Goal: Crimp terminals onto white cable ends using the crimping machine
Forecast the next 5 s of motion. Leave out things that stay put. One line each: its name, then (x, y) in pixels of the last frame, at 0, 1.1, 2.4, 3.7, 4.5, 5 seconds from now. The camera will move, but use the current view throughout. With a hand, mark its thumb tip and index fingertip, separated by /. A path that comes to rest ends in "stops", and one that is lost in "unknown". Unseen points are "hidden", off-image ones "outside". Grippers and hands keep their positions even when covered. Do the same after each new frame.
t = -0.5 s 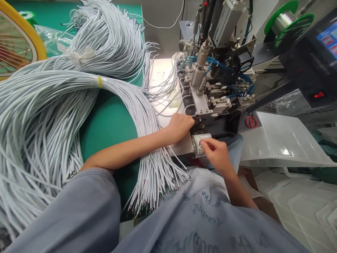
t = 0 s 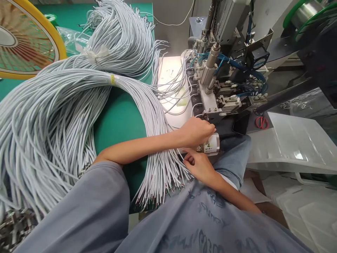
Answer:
white cable: (181, 155) (222, 123) (214, 123) (201, 114) (200, 116) (197, 105)
left hand: (213, 129)/(204, 133) (217, 123)/(219, 126) (205, 127)/(205, 130) (201, 129)/(206, 126) (193, 119)/(193, 123) (200, 123)/(195, 129)
right hand: (188, 160)/(182, 153) (223, 124)/(223, 123) (218, 122)/(213, 125) (212, 121)/(212, 124) (188, 154)/(185, 155) (173, 144)/(169, 148)

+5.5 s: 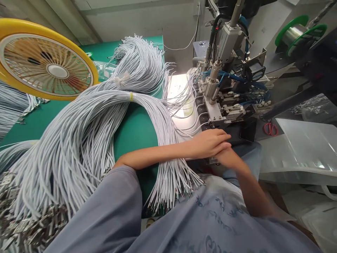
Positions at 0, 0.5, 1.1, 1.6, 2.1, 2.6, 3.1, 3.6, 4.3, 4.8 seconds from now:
white cable: (200, 140) (225, 130) (225, 129) (222, 131) (221, 131) (212, 127) (215, 129) (215, 129) (211, 131) (207, 122)
left hand: (229, 144)/(228, 139) (218, 130)/(222, 132) (222, 130)/(225, 133) (220, 131)/(220, 134) (217, 133)/(217, 136) (208, 132)/(210, 134) (207, 134)/(214, 132) (209, 134)/(211, 134) (202, 132)/(201, 136) (199, 126)/(198, 129)
right hand: (208, 146)/(204, 146) (231, 130)/(225, 129) (226, 130)/(224, 130) (225, 128)/(221, 129) (224, 130)/(221, 135) (222, 129)/(220, 130) (219, 130)/(218, 132) (218, 128)/(218, 131) (222, 129)/(223, 133) (178, 147)/(180, 149)

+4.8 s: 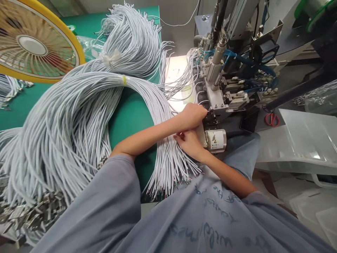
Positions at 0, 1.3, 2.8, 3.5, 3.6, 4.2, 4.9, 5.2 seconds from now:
white cable: (175, 134) (230, 121) (226, 119) (228, 119) (227, 119) (225, 118) stops
left hand: (198, 115)/(197, 118) (226, 122)/(228, 125) (223, 120)/(220, 125) (225, 121)/(225, 125) (223, 120)/(224, 125) (219, 117)/(221, 122) (221, 120)/(220, 124) (222, 122)/(219, 125)
right hand: (176, 137)/(177, 139) (238, 121)/(235, 119) (229, 120)/(224, 124) (229, 120)/(225, 123) (229, 120)/(226, 124) (227, 118)/(224, 124) (225, 117)/(222, 120) (225, 116)/(224, 112)

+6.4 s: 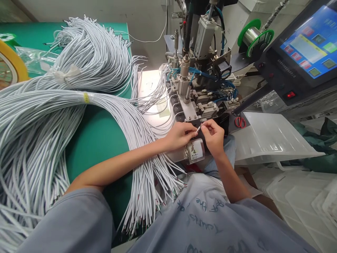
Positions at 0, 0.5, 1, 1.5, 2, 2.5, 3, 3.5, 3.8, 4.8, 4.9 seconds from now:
white cable: (199, 129) (192, 129) (193, 130) (193, 130) (192, 130) (186, 131) (184, 125) hidden hidden hidden hidden
white cable: hidden hidden hidden hidden hidden hidden (166, 153) (200, 133) stops
left hand: (197, 132)/(197, 136) (189, 134)/(191, 136) (187, 135)/(191, 135) (186, 136)/(191, 134) (185, 138)/(190, 134) (177, 135)/(178, 138) (176, 130)/(176, 134) (198, 133)/(200, 133) (194, 130)/(198, 133) (197, 133)/(199, 136) (196, 133)/(199, 136)
right hand: (202, 126)/(202, 128) (196, 131)/(196, 132) (196, 131)/(197, 133) (195, 130)/(196, 133) (195, 128)/(198, 134) (205, 130)/(204, 135) (170, 156)/(163, 152) (203, 134)/(201, 133) (199, 132)/(198, 130) (201, 132)/(200, 135) (201, 132)/(200, 135)

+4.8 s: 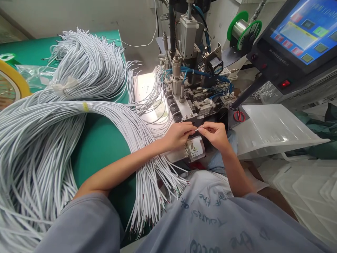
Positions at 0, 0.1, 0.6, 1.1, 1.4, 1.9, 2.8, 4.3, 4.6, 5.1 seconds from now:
white cable: (197, 129) (198, 130) (198, 130) (197, 130) (196, 131) (191, 128) (189, 128) hidden hidden hidden
left hand: (194, 131)/(197, 134) (194, 131)/(198, 134) (195, 131)/(198, 135) (190, 130)/(193, 134) (193, 132)/(193, 137) (184, 134)/(185, 136) (184, 135)/(187, 134) (195, 131)/(198, 129) (187, 130)/(197, 129) (193, 130)/(198, 133)
right hand: (198, 130)/(198, 133) (199, 130)/(198, 133) (199, 131)/(198, 133) (198, 130)/(198, 136) (198, 129)/(196, 133) (195, 128)/(194, 130) (193, 127)/(196, 132) (198, 133)/(200, 131) (202, 128)/(200, 126) (199, 128)/(197, 129)

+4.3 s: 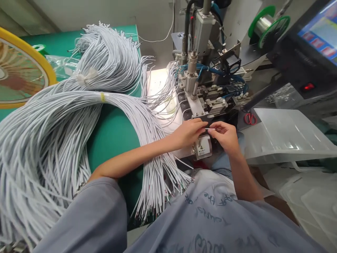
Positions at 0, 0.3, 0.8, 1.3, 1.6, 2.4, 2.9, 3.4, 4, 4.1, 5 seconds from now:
white cable: (206, 129) (208, 125) (208, 126) (206, 126) (205, 125) (200, 126) (199, 126) (197, 126) (191, 121) (192, 121) hidden
white cable: hidden hidden hidden hidden hidden hidden hidden hidden hidden (176, 156) (210, 129)
left hand: (204, 129)/(208, 127) (196, 127)/(207, 127) (203, 127)/(207, 130) (204, 128)/(204, 131) (198, 125)/(200, 128) (192, 132)/(196, 132) (194, 131)/(197, 130) (189, 132)/(190, 134) (183, 126)/(184, 129) (184, 126)/(184, 130) (212, 132)/(211, 132)
right hand: (208, 131)/(209, 129) (213, 126)/(210, 124) (209, 126)/(207, 127) (209, 125)/(205, 126) (208, 125)/(207, 132) (204, 127)/(203, 129) (203, 127)/(204, 129) (201, 124)/(205, 130) (184, 161)/(181, 159) (177, 160)/(174, 157) (217, 131)/(216, 128)

